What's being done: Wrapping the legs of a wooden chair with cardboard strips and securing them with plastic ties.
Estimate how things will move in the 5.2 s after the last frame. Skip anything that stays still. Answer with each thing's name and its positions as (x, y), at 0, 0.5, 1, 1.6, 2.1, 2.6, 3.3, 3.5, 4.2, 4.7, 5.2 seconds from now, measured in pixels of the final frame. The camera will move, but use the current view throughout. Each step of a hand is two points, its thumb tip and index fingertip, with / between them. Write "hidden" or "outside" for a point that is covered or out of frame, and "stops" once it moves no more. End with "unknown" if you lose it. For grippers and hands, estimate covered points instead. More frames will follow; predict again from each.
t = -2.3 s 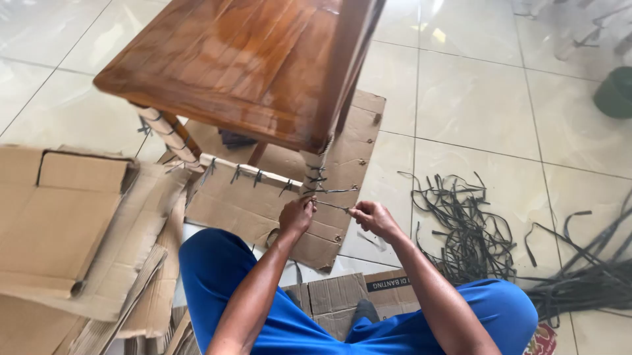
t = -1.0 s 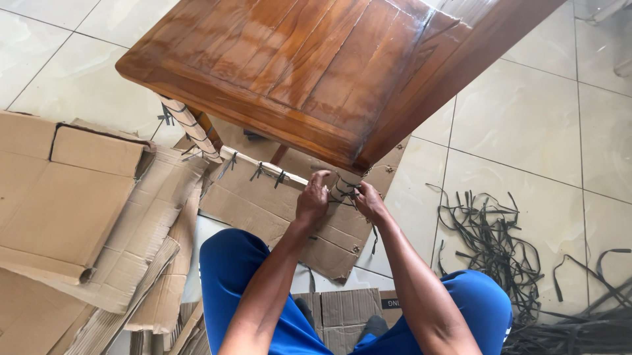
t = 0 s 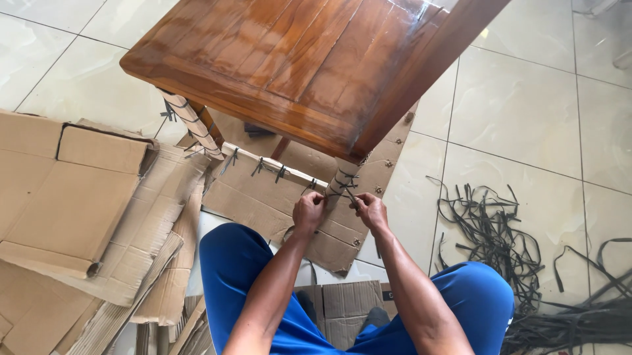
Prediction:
left hand: (326, 198)/(323, 198) (334, 215)/(331, 213) (336, 217)/(333, 215) (337, 216)/(333, 214) (337, 215)/(333, 213) (333, 216)/(331, 210) (338, 210)/(335, 208) (338, 211)/(335, 208) (337, 212)/(334, 211) (329, 198)/(325, 202) (330, 200)/(333, 205)
right hand: (356, 197)/(354, 197) (353, 205)/(351, 205) (336, 224)/(335, 223) (328, 246)/(329, 248) (342, 206)/(345, 206) (338, 211)/(342, 211) (347, 217)/(349, 217) (348, 218)/(343, 209) (346, 217)/(337, 206) (340, 208)/(339, 205) (339, 205)/(341, 207)

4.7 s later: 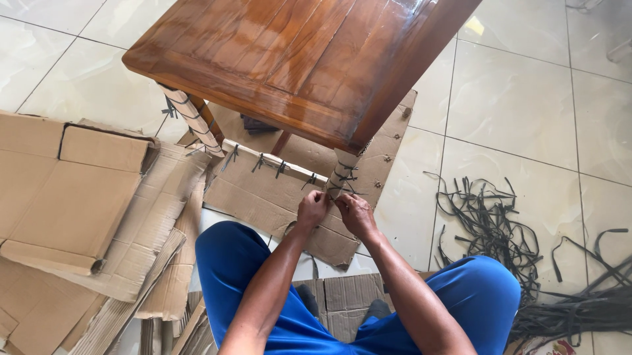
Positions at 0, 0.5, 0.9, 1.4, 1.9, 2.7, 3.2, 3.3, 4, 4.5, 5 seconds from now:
left hand: (327, 193)/(323, 197) (328, 194)/(332, 199) (331, 202)/(334, 200) (330, 207)/(326, 205) (323, 209)/(321, 206) (321, 198)/(320, 201) (322, 197)/(320, 199) (321, 196)/(319, 199) (340, 202)/(341, 200) (342, 204)/(342, 202) (339, 209)/(342, 205)
right hand: (337, 201)/(337, 198) (337, 199)/(339, 201) (337, 203)/(337, 201) (341, 203)/(342, 202) (348, 192)/(354, 192) (350, 192)/(353, 187) (353, 191)/(355, 185) (354, 191)/(354, 184) (343, 207)/(342, 207) (346, 195)/(349, 194) (342, 196)/(345, 196)

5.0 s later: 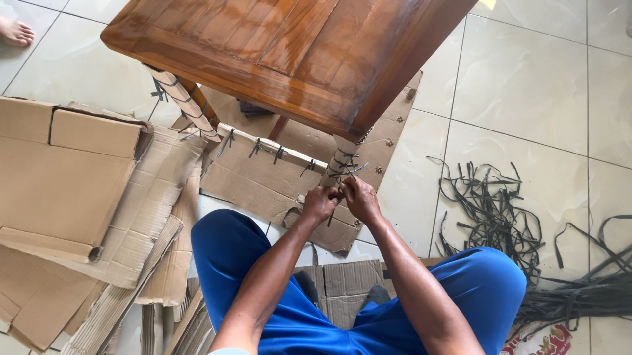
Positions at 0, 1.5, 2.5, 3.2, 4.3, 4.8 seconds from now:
black plastic tie: (338, 186) (338, 179) (336, 179) (339, 175) (341, 170) (346, 169)
left hand: (339, 197)/(342, 194) (335, 181)/(336, 184) (334, 186)/(330, 184) (331, 187)/(327, 183) (334, 183)/(327, 180) (357, 216)/(354, 214)
right hand: (342, 185)/(345, 185) (342, 183)/(346, 178) (341, 189)/(337, 183) (350, 173)/(350, 177) (359, 161)/(355, 155) (388, 190)/(388, 187)

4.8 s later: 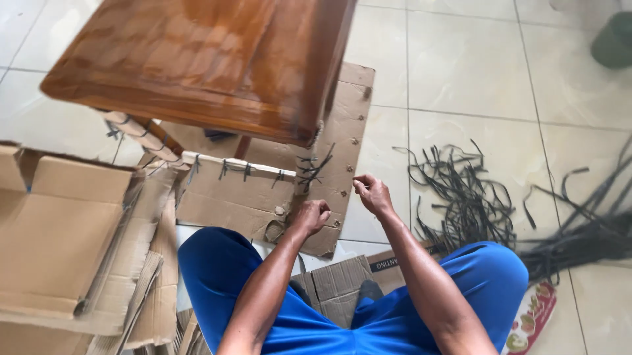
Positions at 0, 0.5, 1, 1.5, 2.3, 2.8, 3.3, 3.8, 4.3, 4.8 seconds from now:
black plastic tie: hidden (425, 198) (416, 196) (400, 173) (357, 184) (358, 191) (365, 177) (357, 160) (353, 175) (316, 193)
left hand: (330, 212)/(328, 211) (350, 236)/(350, 231) (357, 228)/(356, 224) (381, 194)/(376, 176) (343, 173)/(349, 177) (333, 171)/(338, 177) (329, 171)/(331, 174) (327, 179)/(325, 181) (295, 185)/(292, 182) (304, 195)/(303, 196)
right hand: (354, 182)/(355, 179) (416, 217)/(420, 206) (413, 204)/(410, 200) (413, 166)/(398, 163) (364, 187)/(358, 197) (367, 191)/(365, 198) (379, 174)/(376, 181) (375, 158)/(373, 163) (359, 170)/(355, 172) (323, 183)/(320, 175)

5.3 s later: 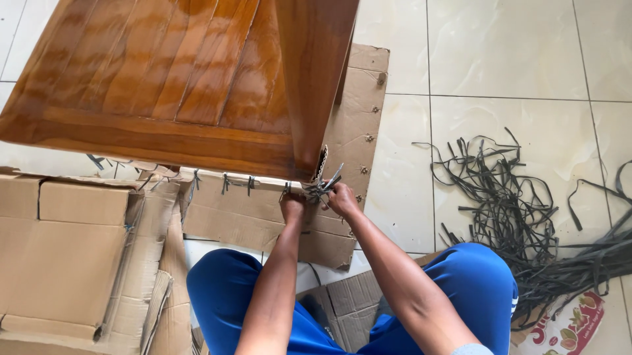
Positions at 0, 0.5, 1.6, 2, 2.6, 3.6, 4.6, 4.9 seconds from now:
left hand: (303, 193)/(299, 195) (304, 198)/(300, 201) (319, 207)/(318, 207) (318, 212)/(318, 210) (314, 206)/(313, 209) (305, 200)/(311, 204) (316, 209)/(315, 204) (311, 211)/(307, 210)
right hand: (329, 192)/(324, 183) (330, 204)/(329, 202) (324, 209)/(323, 205) (315, 208)/(310, 207) (321, 208)/(316, 203) (318, 209)/(319, 209) (318, 209)/(316, 205) (323, 206)/(323, 203)

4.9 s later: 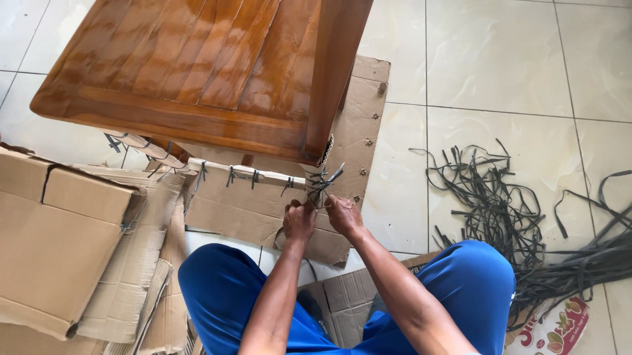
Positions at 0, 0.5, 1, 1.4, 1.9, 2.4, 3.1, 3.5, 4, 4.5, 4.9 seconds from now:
left hand: (316, 210)/(312, 209) (304, 203)/(300, 206) (307, 210)/(310, 203) (316, 209)/(317, 207) (321, 208)/(318, 205) (315, 196)/(314, 203) (322, 199)/(319, 197) (318, 199)/(317, 198) (320, 201)/(318, 200) stops
right hand: (328, 206)/(327, 202) (338, 195)/(338, 196) (337, 197)/(333, 196) (328, 207)/(324, 203) (325, 209)/(320, 202) (322, 202)/(320, 202) (325, 201)/(322, 204) stops

